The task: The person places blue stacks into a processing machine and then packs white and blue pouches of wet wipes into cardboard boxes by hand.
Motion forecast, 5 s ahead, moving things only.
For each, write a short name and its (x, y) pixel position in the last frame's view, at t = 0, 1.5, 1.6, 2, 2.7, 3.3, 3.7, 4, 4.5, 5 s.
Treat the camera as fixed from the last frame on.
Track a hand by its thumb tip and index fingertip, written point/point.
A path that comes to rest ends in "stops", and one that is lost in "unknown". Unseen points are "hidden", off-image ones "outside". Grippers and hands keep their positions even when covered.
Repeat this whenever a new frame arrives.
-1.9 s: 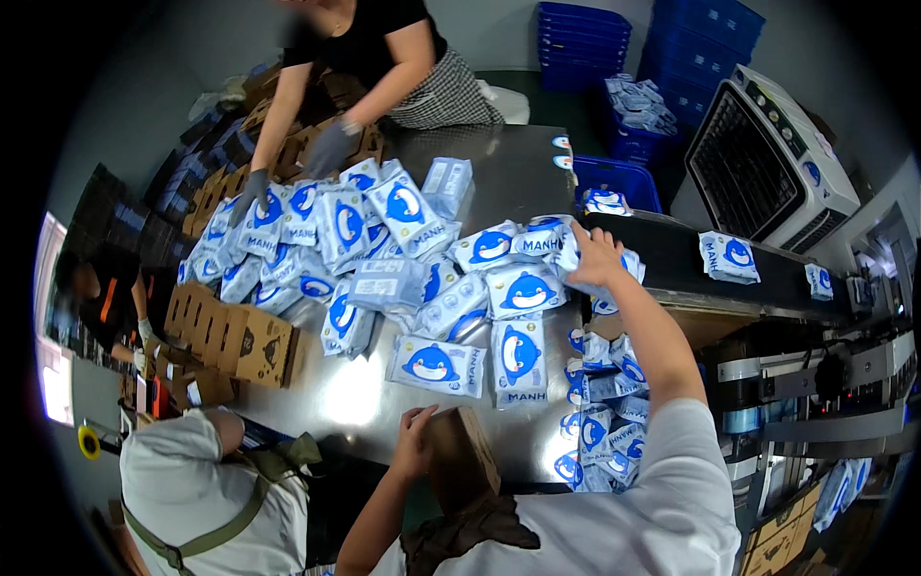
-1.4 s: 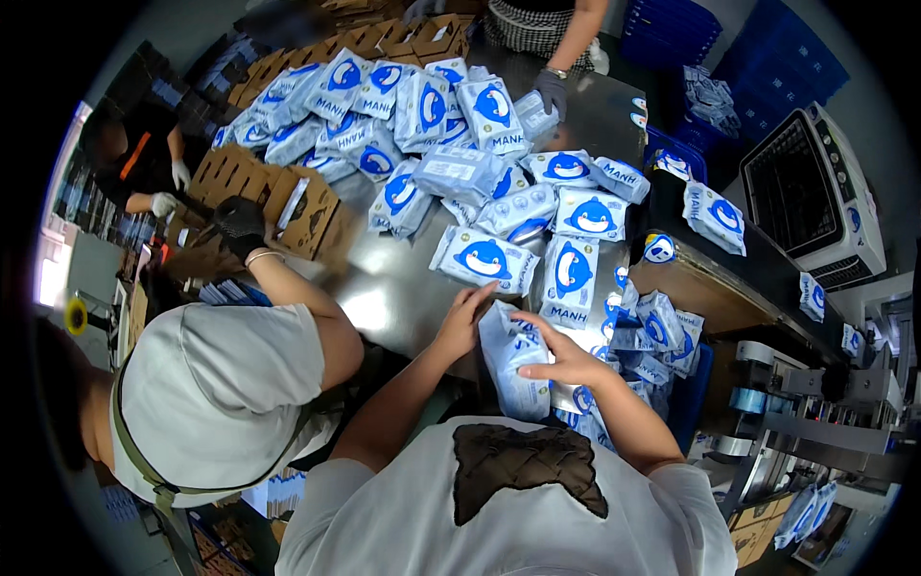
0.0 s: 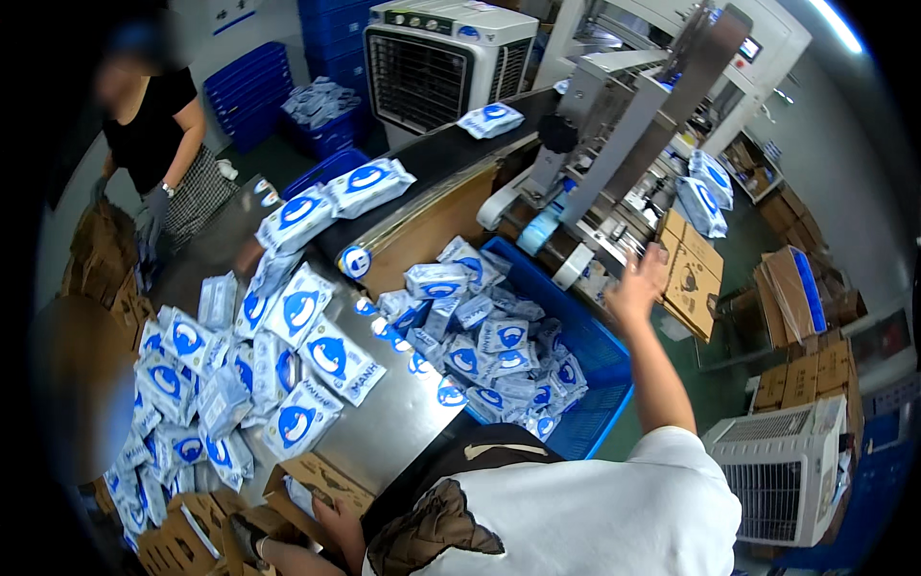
brown printed cardboard box: (689, 274) (395, 399) (391, 404) (385, 425) (389, 431) (390, 432) (354, 428) (372, 445) (359, 431) (353, 427)
white and blue wet wipes pouch: hidden (548, 91) (548, 91) (548, 91) (548, 91) (548, 91) (548, 91) (548, 91) (321, 172) (313, 201)
left hand: (340, 499)/(315, 488) (313, 424)/(323, 399) (312, 421)/(322, 415) (378, 451)/(338, 436) (407, 479)/(390, 456) (374, 447)/(346, 436) (318, 456)/(293, 440) (341, 472)/(315, 434) (343, 471)/(317, 440) (339, 466)/(313, 432)
right hand: (611, 293)/(625, 248) (497, 350)/(488, 349) (458, 372)/(452, 372) (412, 386)/(408, 384) (434, 460)/(419, 430) (437, 443)/(402, 419) (391, 393)/(381, 415) (392, 433)/(405, 442) (325, 204)/(346, 239) (349, 251)/(355, 251)

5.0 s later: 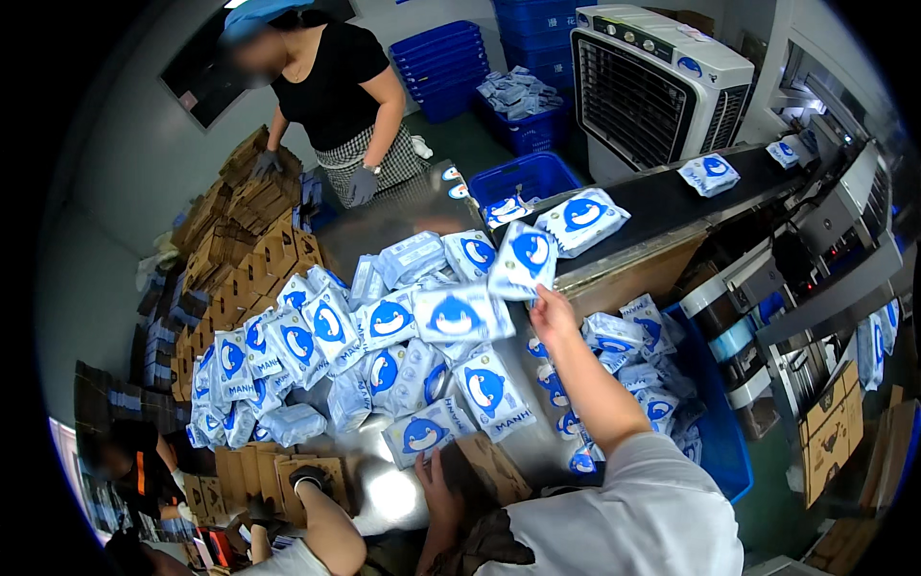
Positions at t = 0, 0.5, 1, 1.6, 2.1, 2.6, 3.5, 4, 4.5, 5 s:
brown printed cardboard box: (482, 472) (480, 498) (461, 519) (436, 529) (415, 536) (402, 524) (391, 557) stops
white and blue wet wipes pouch: (524, 261) (558, 412) (552, 444) (447, 528) (437, 520) (391, 502) (392, 526) stops
brown printed cardboard box: (832, 432) (832, 432) (832, 432) (832, 432) (832, 432) (832, 432) (803, 489) (500, 473) (499, 487) (496, 470)
left hand: (447, 485)/(437, 451) (446, 479)/(435, 440) (453, 473)/(440, 436) (445, 448)/(440, 430) (457, 486)/(431, 468) (421, 518)/(405, 492) (445, 487)/(425, 464) (463, 467)/(438, 464) (502, 516)/(467, 483) (473, 501)/(469, 490)
right hand: (537, 285)/(542, 285) (557, 444)/(559, 414) (568, 406)/(580, 361) (497, 501)/(478, 472) (492, 499)/(485, 449) (754, 417)/(776, 377) (831, 530)/(841, 519) (563, 473)/(557, 461) (513, 452)/(513, 444) (517, 513)/(515, 476)

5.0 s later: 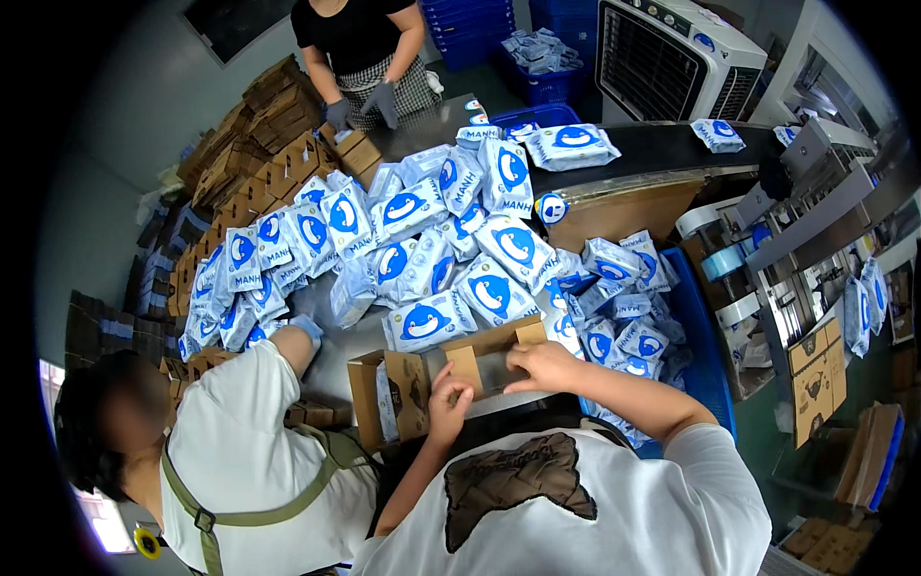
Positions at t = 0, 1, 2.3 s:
brown printed cardboard box: (494, 360) (480, 383) hidden
white and blue wet wipes pouch: (573, 145) (573, 145) (433, 322)
left hand: (468, 393)/(465, 380) (440, 359)/(416, 334) (445, 336)/(439, 318)
right hand: (512, 404)/(512, 368) (527, 364)/(506, 386) (502, 374)/(474, 334)

